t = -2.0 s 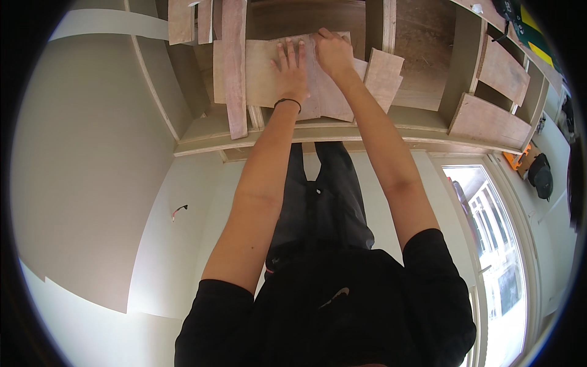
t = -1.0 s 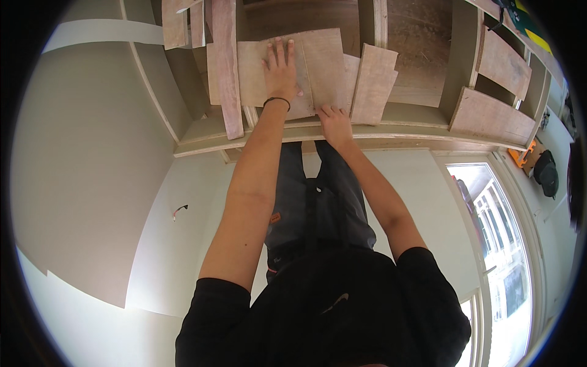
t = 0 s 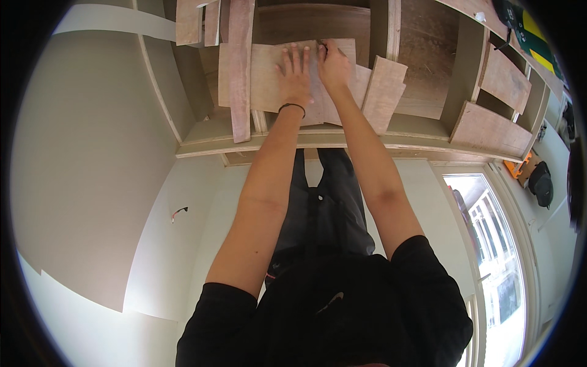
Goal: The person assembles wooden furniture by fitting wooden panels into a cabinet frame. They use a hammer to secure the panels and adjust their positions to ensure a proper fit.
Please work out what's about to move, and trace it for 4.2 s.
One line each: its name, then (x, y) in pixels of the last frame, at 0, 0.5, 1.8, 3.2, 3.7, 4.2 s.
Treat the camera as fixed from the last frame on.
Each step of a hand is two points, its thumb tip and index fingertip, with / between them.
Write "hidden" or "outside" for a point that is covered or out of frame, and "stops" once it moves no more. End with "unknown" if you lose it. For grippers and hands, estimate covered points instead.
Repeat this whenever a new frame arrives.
utility knife: (323, 51) (320, 42) (325, 128) (317, 41) (319, 86) (321, 112)
right hand: (321, 48)/(326, 44) (317, 48)/(322, 45) (322, 135)/(326, 133) (307, 51)/(318, 47) (317, 98)/(320, 91) (319, 127)/(323, 119)

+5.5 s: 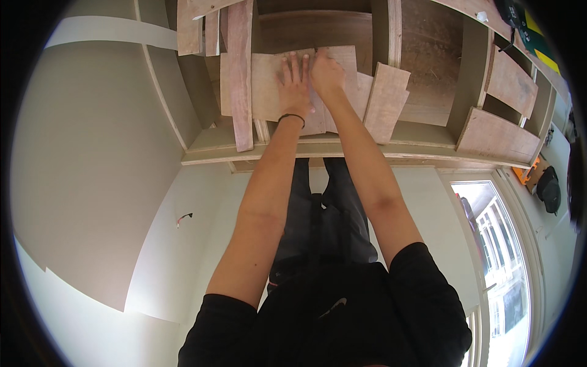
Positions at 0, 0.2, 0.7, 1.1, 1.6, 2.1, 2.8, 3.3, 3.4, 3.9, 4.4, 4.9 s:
utility knife: (316, 52) (317, 52) (323, 105) (325, 131) (318, 80) (316, 51) (327, 132) (343, 89) (337, 70) (319, 54) (327, 120) (365, 135)
right hand: (312, 58)/(320, 55) (311, 61)/(320, 58) (322, 115)/(326, 111) (324, 141)/(328, 138) (314, 91)/(320, 88) (313, 60)/(319, 54) (325, 141)/(329, 136) (340, 94)/(344, 96) (334, 76)/(339, 79) (319, 60)/(323, 60) (329, 129)/(334, 130) (356, 139)/(361, 141)

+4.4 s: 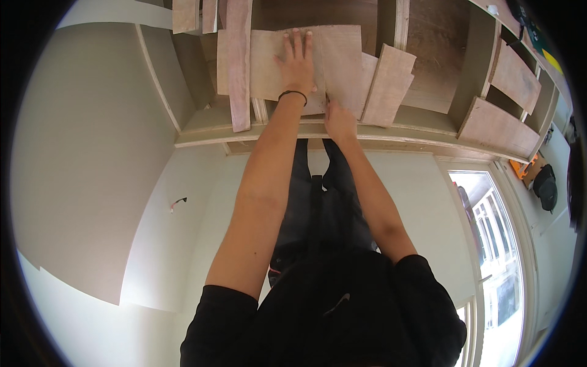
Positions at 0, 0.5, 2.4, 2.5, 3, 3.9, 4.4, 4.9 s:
utility knife: (327, 101) (366, 117) (385, 143) (385, 143) (386, 140) (377, 141) (377, 140) (377, 135)
left hand: (312, 85)/(308, 32) (325, 136)/(324, 124) (321, 139)/(319, 130) (321, 140)/(319, 129) (323, 138)/(320, 126) (327, 138)/(322, 128) stops
right hand: (330, 110)/(334, 111) (357, 121)/(362, 123) (378, 142)/(380, 144) (378, 144)/(380, 146) (378, 141)/(381, 143) (370, 141)/(373, 144) (369, 141)/(372, 143) (369, 135)/(372, 136)

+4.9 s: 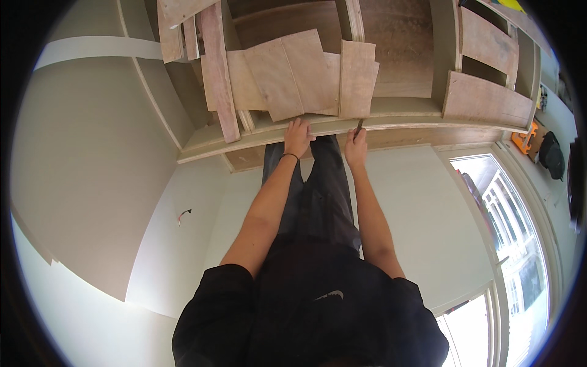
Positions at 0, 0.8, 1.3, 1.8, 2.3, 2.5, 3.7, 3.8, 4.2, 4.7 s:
square plywood panel: (293, 74) (293, 74) (293, 74) (293, 74) (293, 74) (293, 74) (282, 83) (273, 87) (255, 104) (249, 100)
utility knife: (359, 128) (335, 92) (318, 64) (315, 58) (318, 59) (314, 61) (332, 42) (366, 58) (377, 64) hidden
left hand: (313, 139)/(309, 131) (316, 140)/(311, 130) (317, 137)/(315, 125) (319, 144)/(313, 130) (318, 145)/(312, 134) (319, 144)/(313, 134) (267, 91)/(261, 85) (264, 95)/(256, 88) (246, 111)/(235, 101) (235, 107)/(220, 92)
right hand: (350, 130)/(355, 131) (328, 97)/(334, 99) (310, 69)/(317, 70) (307, 64)/(316, 66) (311, 64)/(319, 66) (308, 67)/(315, 67) (313, 47)/(331, 50) (339, 55)/(359, 61) (347, 63)/(371, 67) (332, 60)/(368, 52)

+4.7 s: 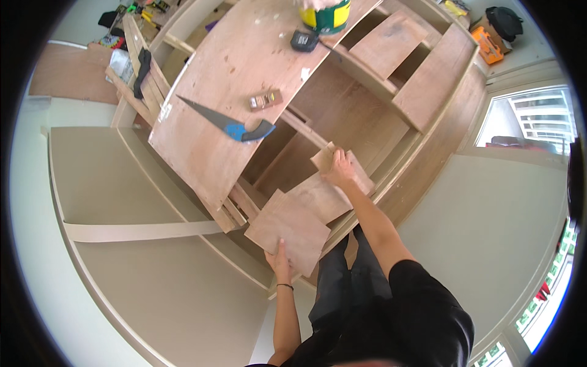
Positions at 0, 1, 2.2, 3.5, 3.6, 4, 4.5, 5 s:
square plywood panel: (288, 232) (451, 154) (491, 84) (492, 109) (488, 110) (465, 92) (459, 90) (460, 88)
utility knife: hidden hidden (507, 117) (503, 131) (500, 133) (486, 125) (469, 115) (472, 109)
small narrow plywood piece: (342, 169) hidden (489, 83) (426, 55) (414, 52) (392, 42) (399, 43) (399, 43)
left hand: (283, 240)/(270, 236) (431, 152)/(422, 155) (484, 66)/(473, 72) (435, 71)/(408, 50) (420, 68)/(397, 45) (398, 54)/(379, 34) (439, 62)/(427, 56) (443, 68)/(434, 78)

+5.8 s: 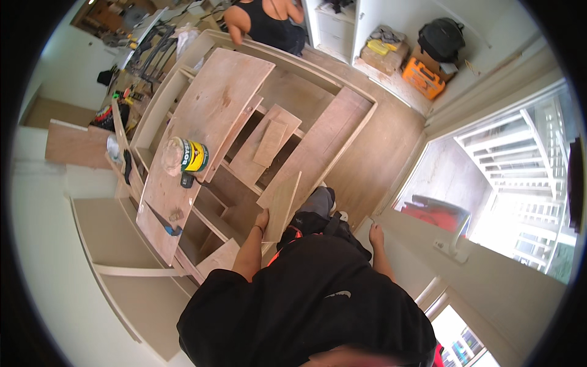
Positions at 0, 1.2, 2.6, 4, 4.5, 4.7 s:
square plywood panel: (279, 205) (302, 190) (266, 141) (266, 141) (263, 137) (255, 145)
utility knife: (371, 220) (360, 139) (277, 116) hidden hidden (271, 120)
long plywood board: (321, 147) (321, 147) (302, 162) (307, 177) stops
left hand: (266, 208)/(265, 216) (292, 213)/(303, 219) (292, 163)/(288, 165) (312, 161)/(301, 163) stops
right hand: (372, 223)/(374, 229) (363, 141)/(364, 139) (277, 115)/(275, 109) (299, 133)/(308, 134) (280, 135)/(280, 132) (268, 139)/(268, 136)

